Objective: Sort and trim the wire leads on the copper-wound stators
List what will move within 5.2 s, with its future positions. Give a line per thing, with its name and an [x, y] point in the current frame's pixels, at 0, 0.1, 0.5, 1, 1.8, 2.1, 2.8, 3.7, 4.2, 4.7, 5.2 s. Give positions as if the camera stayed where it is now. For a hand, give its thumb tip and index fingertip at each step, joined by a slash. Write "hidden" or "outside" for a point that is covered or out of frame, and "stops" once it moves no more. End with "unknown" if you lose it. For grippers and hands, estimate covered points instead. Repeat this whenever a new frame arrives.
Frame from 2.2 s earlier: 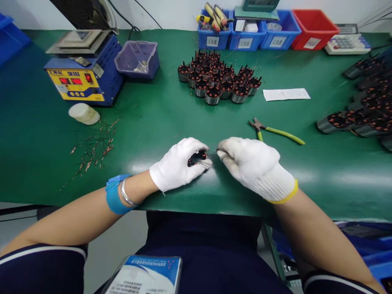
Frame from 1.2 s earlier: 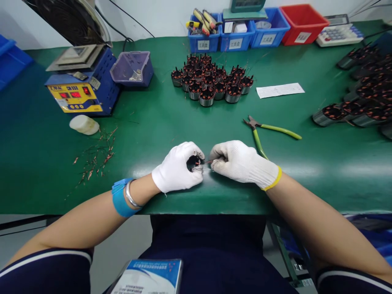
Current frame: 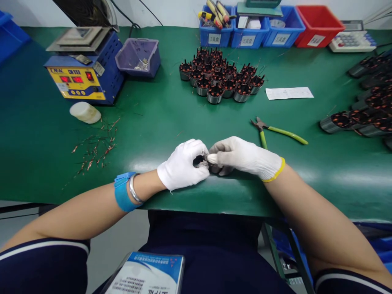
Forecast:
copper-wound stator: [200, 161] [200, 162] [199, 161] [200, 161] [202, 150] [204, 158] [203, 162] [201, 157] [194, 175] [195, 152] [193, 155]
left hand: [201, 163]/[205, 162] [202, 163]/[205, 162] [200, 169]/[208, 156] [202, 153]/[206, 136] [206, 174]/[206, 147] [189, 154]/[182, 151] [187, 158]/[179, 161] [203, 169]/[201, 159] [207, 160]/[201, 161] [198, 137]/[202, 142] [199, 132]/[202, 135]
right hand: [205, 158]/[211, 163] [202, 164]/[211, 168] [206, 162]/[209, 168] [209, 157]/[213, 165] [215, 154]/[219, 156] [215, 158]/[222, 161] [216, 161]/[223, 165] [208, 159]/[216, 163] [209, 165]/[207, 139] [211, 157]/[205, 148] [207, 155]/[202, 150]

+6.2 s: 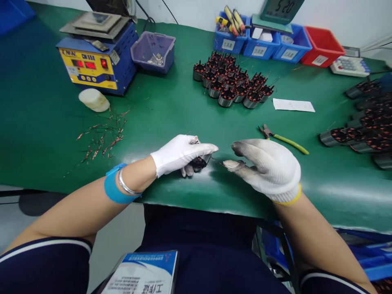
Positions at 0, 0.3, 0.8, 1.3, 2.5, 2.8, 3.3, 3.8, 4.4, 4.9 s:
copper-wound stator: [200, 160] [204, 150] [199, 151] [187, 134] [194, 141] [194, 143] [216, 168] [315, 156] stops
green-handled wire cutters: [272, 136] [272, 136] [272, 136] hidden [223, 163] [223, 164] [351, 114] [313, 122] [280, 129] [281, 128]
left hand: [219, 149]/[202, 154] [221, 160]/[209, 146] [207, 161]/[204, 141] [192, 138]/[190, 138] [205, 143]/[204, 147] [205, 146]/[203, 148] [221, 181]/[215, 159] [266, 151]/[249, 123] [248, 118]/[239, 105] [221, 141]/[206, 116]
right hand: [228, 162]/[229, 148] [246, 146]/[232, 138] [249, 145]/[251, 148] unknown

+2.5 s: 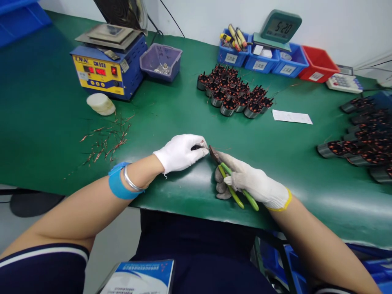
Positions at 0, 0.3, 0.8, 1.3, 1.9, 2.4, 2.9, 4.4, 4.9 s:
copper-wound stator: [196, 148] [196, 150] [216, 175] [312, 167] stops
copper-wound stator: [227, 107] [227, 107] [227, 107] [227, 107] [227, 107] [227, 107] [227, 111] [216, 156] [220, 158]
green-handled wire cutters: [225, 171] [225, 172] [345, 130] [307, 135] [275, 140] [273, 138] stops
left hand: [207, 151]/[205, 154] [207, 154]/[204, 155] [221, 188]/[216, 166] [266, 161]/[249, 132] [249, 128]/[240, 115] [222, 148]/[208, 124] [230, 118]/[226, 112] [223, 168]/[218, 130] [228, 169]/[219, 127]
right hand: [224, 183]/[211, 152] [223, 186]/[208, 157] [324, 127]/[357, 102] unknown

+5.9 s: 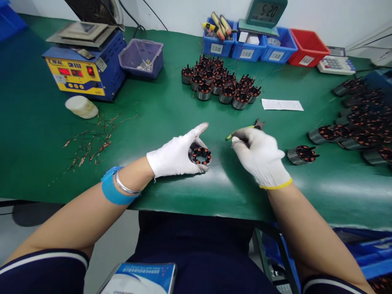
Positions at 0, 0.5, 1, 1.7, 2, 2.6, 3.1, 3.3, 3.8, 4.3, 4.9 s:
copper-wound stator: [200, 155] [200, 155] [202, 156] [205, 158] [205, 158] [205, 157] [205, 156] [204, 157] [204, 157] [209, 156] [214, 156]
left hand: [204, 169]/[207, 123] [204, 168]/[209, 130] [211, 162]/[209, 152] [206, 161]/[207, 156] [206, 160]/[209, 156] [208, 159]/[208, 159] [205, 162]/[210, 158] [205, 163]/[209, 160] [203, 165]/[211, 145] [210, 149]/[207, 153] [203, 133]/[202, 152]
right hand: [229, 145]/[229, 139] [214, 162]/[211, 162] [225, 164]/[225, 169] [213, 157]/[215, 163] [218, 150]/[222, 159] [219, 138]/[222, 149] [218, 165]/[218, 169] [214, 165]/[217, 167] [211, 163]/[214, 169] [219, 158]/[221, 159] [223, 155]/[228, 157]

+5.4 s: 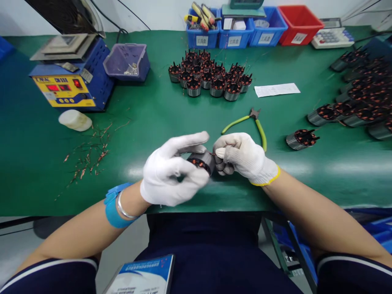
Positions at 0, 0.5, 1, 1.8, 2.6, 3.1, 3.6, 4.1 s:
copper-wound stator: [202, 163] [201, 150] [207, 163] [196, 153] [179, 143] stops
green-handled wire cutters: [252, 120] [252, 120] [252, 120] [252, 120] [220, 125] [229, 131] [239, 118] [210, 161]
left hand: [204, 166]/[194, 169] [189, 130]/[193, 139] [215, 169]/[210, 143] [203, 162]/[200, 136] [186, 146]/[182, 147] [186, 144]/[183, 148] [188, 143]/[185, 148] [188, 143]/[188, 147]
right hand: [214, 154]/[217, 157] [214, 150]/[217, 156] [216, 151]/[219, 158] [212, 151]/[206, 150] [221, 135]/[236, 114] [229, 149]/[230, 122] [233, 138]/[232, 110] [209, 172]/[196, 149]

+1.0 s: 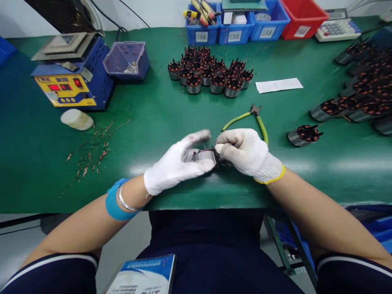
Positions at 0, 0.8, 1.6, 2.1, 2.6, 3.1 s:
copper-wound stator: [206, 159] [196, 150] [178, 141] stops
green-handled wire cutters: [253, 117] [253, 117] [221, 122] [230, 127] [239, 114] [210, 158]
left hand: [214, 166]/[209, 139] [203, 159]/[200, 132] [186, 143]/[182, 144] [186, 142]/[183, 145] [187, 140]/[185, 145] [187, 140]/[187, 144]
right hand: [216, 147]/[218, 155] [212, 148]/[206, 147] [222, 131]/[236, 110] [230, 146]/[231, 119] [233, 134]/[232, 106] [209, 168]/[196, 146]

